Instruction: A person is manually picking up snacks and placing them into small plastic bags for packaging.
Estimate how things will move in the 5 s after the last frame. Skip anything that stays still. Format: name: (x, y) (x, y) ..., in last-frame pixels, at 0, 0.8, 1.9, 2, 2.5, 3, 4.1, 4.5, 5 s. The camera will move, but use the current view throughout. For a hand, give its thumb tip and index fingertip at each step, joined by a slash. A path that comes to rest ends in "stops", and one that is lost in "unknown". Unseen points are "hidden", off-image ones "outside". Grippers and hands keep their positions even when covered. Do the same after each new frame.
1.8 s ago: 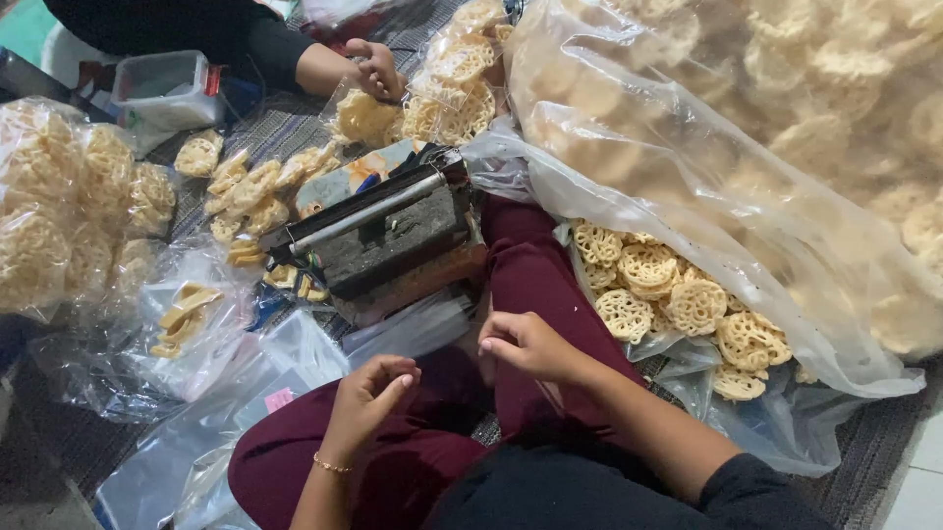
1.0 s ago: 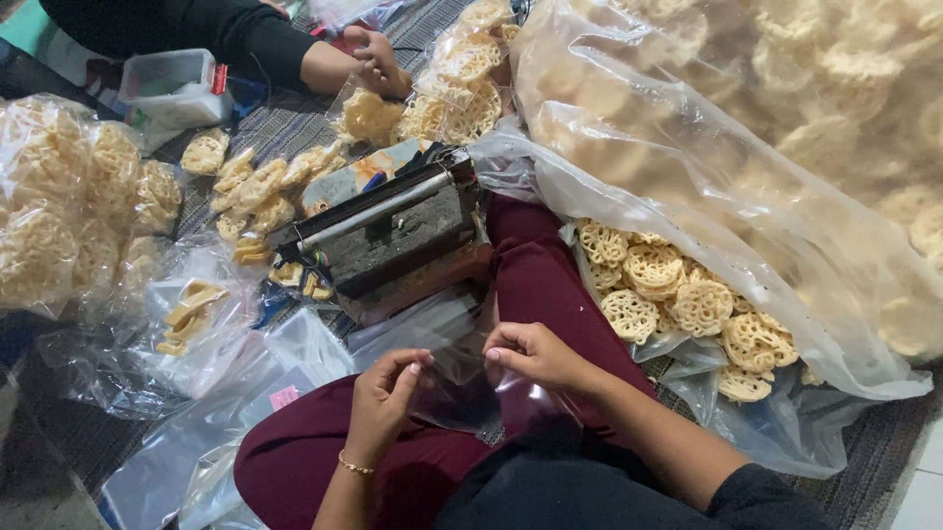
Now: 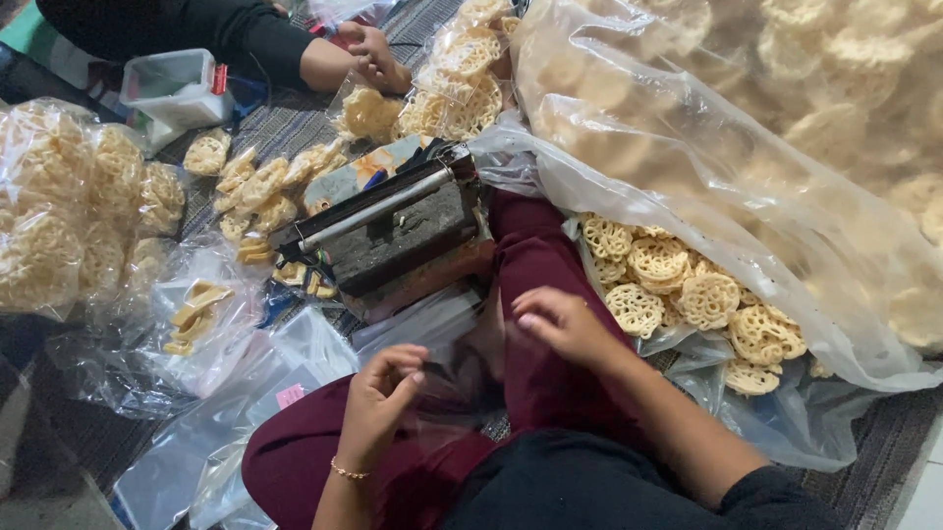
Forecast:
small clear plastic bag: (449, 386) (409, 394) (451, 360) (464, 364) (472, 375) (461, 359) (467, 354) (471, 347) (468, 369)
round lattice cracker: hidden hidden (547, 273) (511, 317) (476, 362) (461, 348) (467, 351) (471, 342) (461, 380)
round lattice cracker: hidden hidden (562, 291) (530, 337) (497, 387) (529, 339) (560, 274) (506, 405) (490, 408)
left hand: (421, 373)/(421, 368) (374, 377)/(395, 364) (425, 355)/(436, 344) (439, 362)/(452, 343) (458, 378)/(469, 354) (442, 364)/(446, 343) (432, 356)/(445, 349) (437, 362)/(454, 339) (435, 363)/(446, 326)
right hand: (523, 320)/(516, 315) (599, 263)/(610, 207) (582, 311)/(567, 296) (558, 346)/(531, 337) (520, 384)/(485, 379) (542, 341)/(523, 337) (573, 295)/(556, 266) (531, 406)/(512, 397) (510, 402)/(493, 404)

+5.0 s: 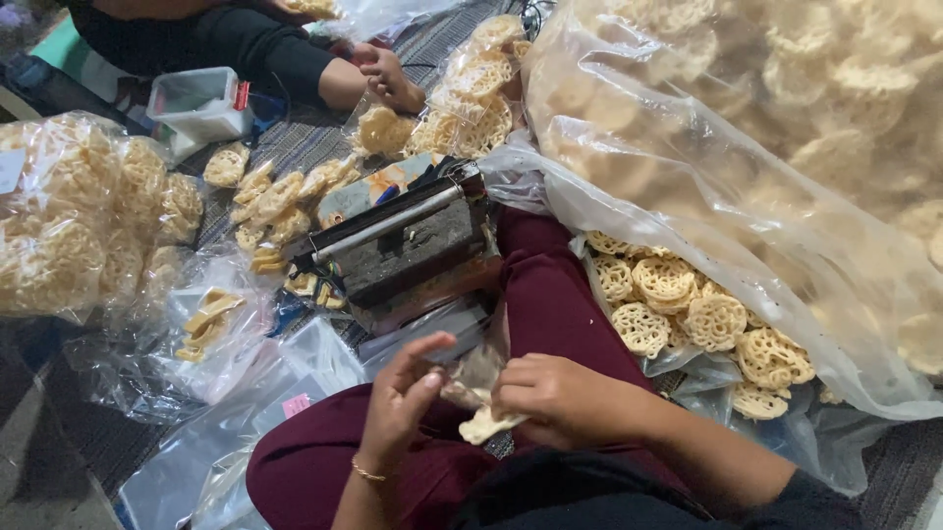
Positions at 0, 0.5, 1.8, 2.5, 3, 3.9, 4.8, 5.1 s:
small clear plastic bag: (471, 383) (466, 402) (523, 409) (527, 391) (528, 408) (500, 405) (521, 405) (521, 397)
round lattice cracker: (464, 393) (471, 421) (510, 435) (510, 425) (511, 430) (498, 435) stops
round lattice cracker: (492, 423) (550, 372) (551, 385) (544, 383) (541, 396) (500, 407) (512, 420) (507, 418)
left hand: (439, 376)/(451, 340) (468, 422)/(480, 398) (496, 449)/(505, 433) (494, 441)/(506, 415) (498, 444)/(509, 419) (498, 428)/(504, 401) (515, 422)/(524, 390) (504, 436)/(519, 379)
right hand: (512, 417)/(495, 418) (573, 375)/(552, 371) (556, 380)/(519, 363) (570, 412)/(544, 370) (546, 388)/(525, 373) (498, 378)/(501, 378) (535, 372)/(536, 371) (631, 303)/(629, 273)

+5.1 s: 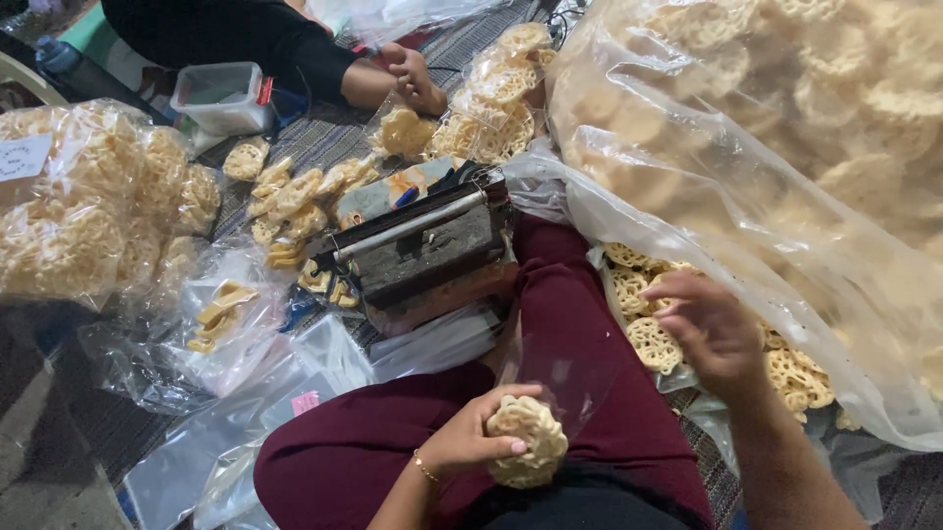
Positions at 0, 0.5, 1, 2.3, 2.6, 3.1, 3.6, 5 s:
small clear plastic bag: (542, 412) (517, 405) (542, 418) (541, 406) (523, 391) (481, 363) (532, 334) (514, 373)
round lattice cracker: (523, 450) (511, 445) (532, 465) (537, 453) (526, 433) (498, 412) (501, 365) (504, 408)
round lattice cracker: (528, 433) (509, 416) (532, 433) (535, 419) (518, 406) (486, 386) (508, 356) (508, 389)
round lattice cracker: hidden hidden hidden hidden hidden (664, 322) (652, 246) (656, 335)
left hand: (525, 451)/(540, 393) (502, 423)/(504, 365) (526, 458)/(534, 392) (532, 451)/(531, 383) (520, 430)/(516, 368) (486, 409)/(471, 342) (498, 392)/(500, 326) (502, 409)/(496, 346)
right hand: (664, 323)/(664, 293) (739, 257)/(792, 198) (616, 367)/(605, 321) (633, 354)/(643, 300) (631, 356)/(646, 304) (653, 341)/(651, 309) (681, 252)/(692, 212) (660, 334)/(677, 316)

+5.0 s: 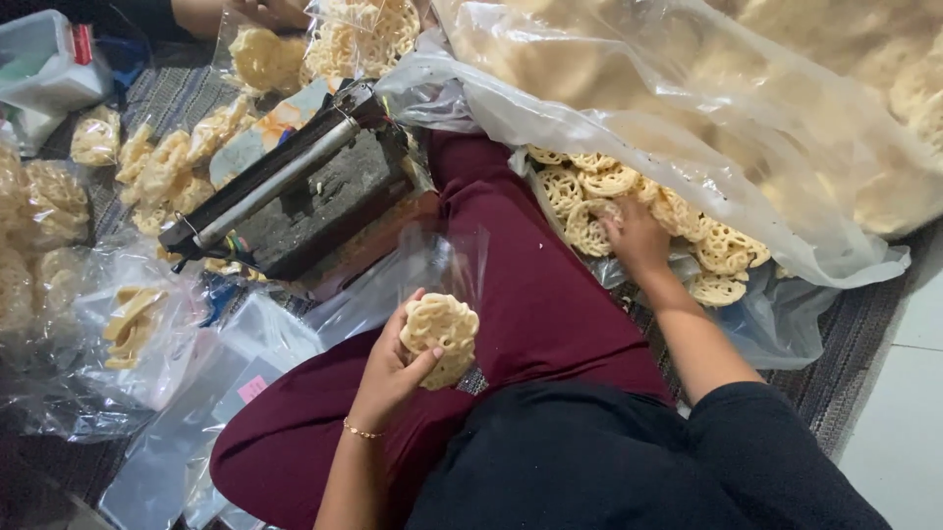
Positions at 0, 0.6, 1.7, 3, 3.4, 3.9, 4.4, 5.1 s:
small clear plastic bag: (442, 312) (434, 311) (450, 274) (451, 273) (465, 275) (462, 299) (449, 294) (464, 321)
round lattice cracker: (439, 350) (437, 351) (423, 310) (437, 290) (456, 295) (465, 326) (449, 326) (469, 370)
round lattice cracker: (439, 330) (436, 327) (427, 300) (442, 277) (460, 284) (466, 311) (448, 312) (466, 351)
round lattice cracker: hidden hidden (583, 210) (466, 247) (471, 238) (455, 269) (431, 257) (434, 301)
left hand: (436, 352)/(417, 288) (435, 351)/(413, 289) (426, 327)/(413, 282) (440, 309)/(427, 257) (458, 324)/(449, 269) (457, 339)/(458, 273) (441, 335)/(434, 276) (470, 333)/(457, 275)
right hand: (599, 224)/(613, 201) (608, 246)/(608, 232) (575, 242)/(574, 237) (479, 268)/(485, 251) (490, 265)/(480, 246) (472, 285)/(472, 268) (445, 259)/(430, 227) (445, 274)/(449, 272)

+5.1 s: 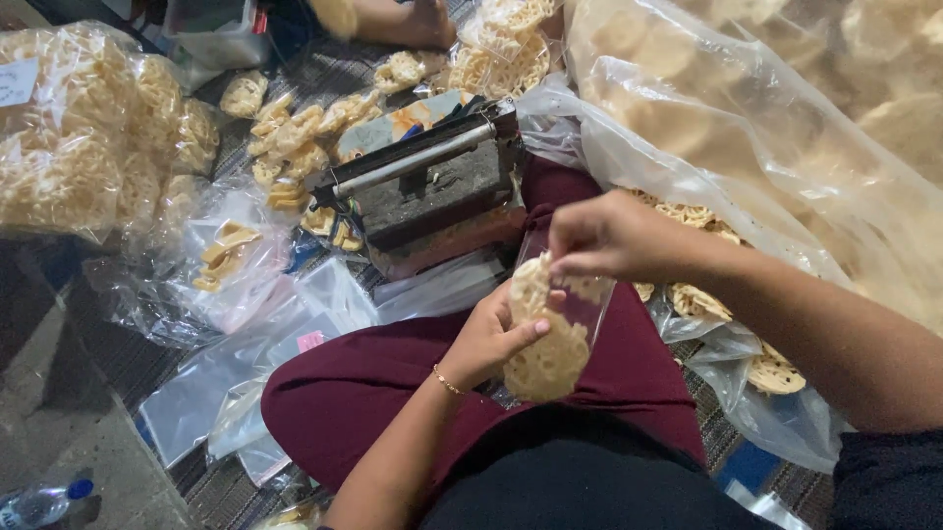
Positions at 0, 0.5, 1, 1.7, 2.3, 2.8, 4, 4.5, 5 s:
small clear plastic bag: (554, 317) (550, 361) (524, 284) (516, 278) (516, 282) (497, 263) (479, 245) (504, 315) (474, 312)
round lattice cracker: (544, 364) (548, 393) (525, 325) hidden hidden hidden hidden hidden hidden
round lattice cracker: (545, 346) (548, 377) (524, 310) hidden hidden hidden hidden hidden hidden
round lattice cracker: (532, 291) (554, 349) (526, 278) (498, 287) (493, 289) (474, 262) (451, 225) (480, 314) (451, 318)
left hand: (556, 329)/(553, 277) (548, 340)/(552, 301) (498, 271)/(499, 240) (456, 260)/(464, 246) (435, 266)/(441, 248) (429, 257)/(428, 255) (394, 200)/(396, 203) (433, 284)/(442, 282) (446, 318)/(436, 298)
right hand: (553, 269)/(557, 268) (554, 316)/(555, 318) (558, 244)/(548, 207) (551, 235)/(542, 239) (552, 250)/(542, 246) (511, 234)/(502, 232) (475, 163)/(478, 166) (489, 263)/(488, 268) (462, 379)/(458, 345)

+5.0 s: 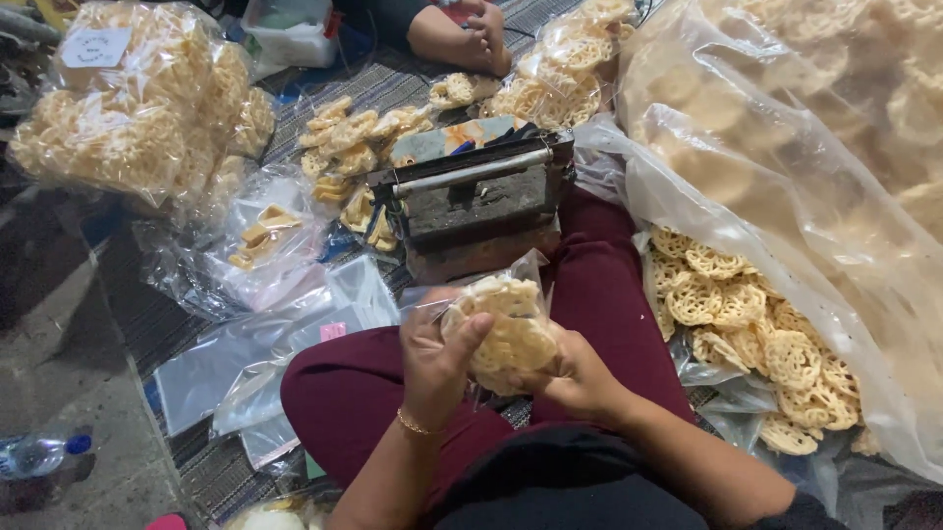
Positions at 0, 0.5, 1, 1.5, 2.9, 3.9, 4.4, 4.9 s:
small clear plastic bag: (498, 324) (560, 62) (528, 87) stops
small clear plastic bag: hidden (476, 296) (477, 296) (554, 355) (524, 314) (433, 347) (485, 333) (483, 333)
round lattice cracker: hidden hidden hidden hidden hidden hidden (706, 259) (686, 269)
left hand: (497, 314)/(487, 295) (490, 311)/(472, 297) (480, 315)/(476, 326) (540, 361)/(549, 342) (504, 326)/(510, 278) (394, 335)/(401, 339) (447, 336)/(467, 326) (452, 338)/(469, 319)
right hand: (498, 378)/(498, 345) (587, 274)/(581, 238) (676, 410)/(678, 395) (572, 360)/(584, 365) (695, 453)/(721, 428) (699, 274)/(726, 264) (699, 275)/(711, 255) (704, 293)/(698, 296)

